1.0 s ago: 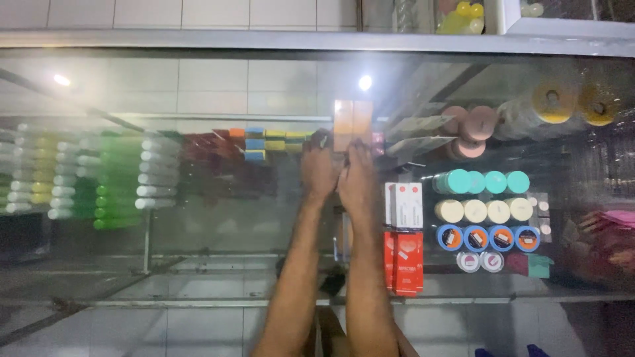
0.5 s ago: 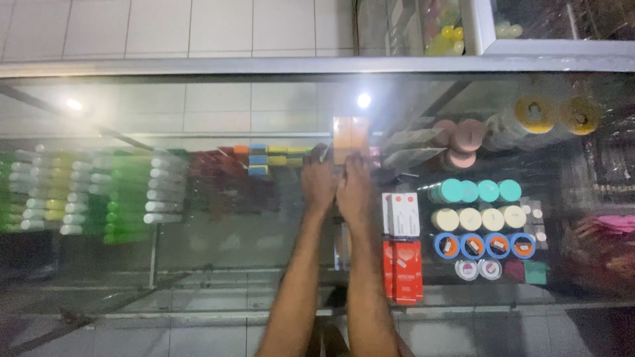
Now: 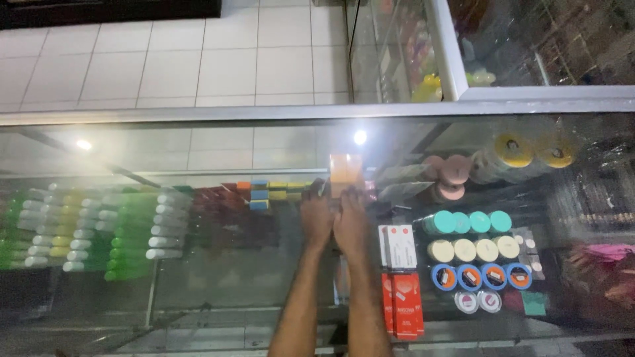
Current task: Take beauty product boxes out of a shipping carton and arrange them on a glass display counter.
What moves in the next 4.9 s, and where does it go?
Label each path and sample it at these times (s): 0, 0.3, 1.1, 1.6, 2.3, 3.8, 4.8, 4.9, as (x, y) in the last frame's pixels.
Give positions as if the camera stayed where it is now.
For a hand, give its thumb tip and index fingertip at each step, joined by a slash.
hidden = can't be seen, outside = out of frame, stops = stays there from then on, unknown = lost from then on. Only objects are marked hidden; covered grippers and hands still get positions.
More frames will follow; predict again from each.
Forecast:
left hand: (336, 211)/(328, 187) (341, 206)/(332, 194) (332, 205)/(330, 187) (335, 204)/(331, 200) outside unknown
right hand: (339, 210)/(340, 191) (341, 212)/(342, 192) (340, 214)/(340, 195) (335, 209)/(339, 186) outside unknown

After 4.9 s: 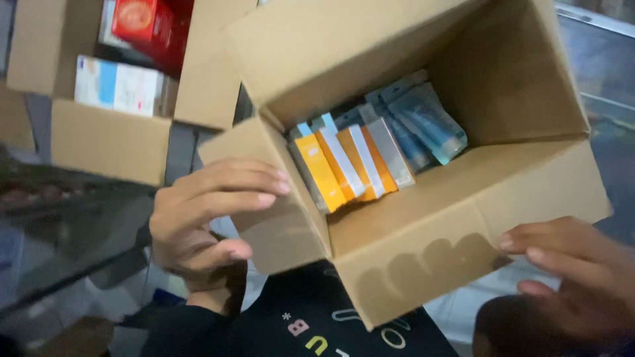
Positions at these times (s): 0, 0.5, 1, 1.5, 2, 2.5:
orange Wardah product box: (388, 155) (388, 155) (388, 155) (383, 166) (411, 282) (361, 349)
left hand: (253, 249)/(275, 198) (294, 207)/(301, 128) (306, 224)/(306, 142) (347, 255)/(341, 167) (387, 315)/(372, 259) outside/(277, 302)
right hand: (523, 284)/(527, 250) (427, 170)/(412, 124) (382, 161)/(376, 118) (355, 155)/(370, 124) (375, 249)/(411, 179) outside/(420, 225)

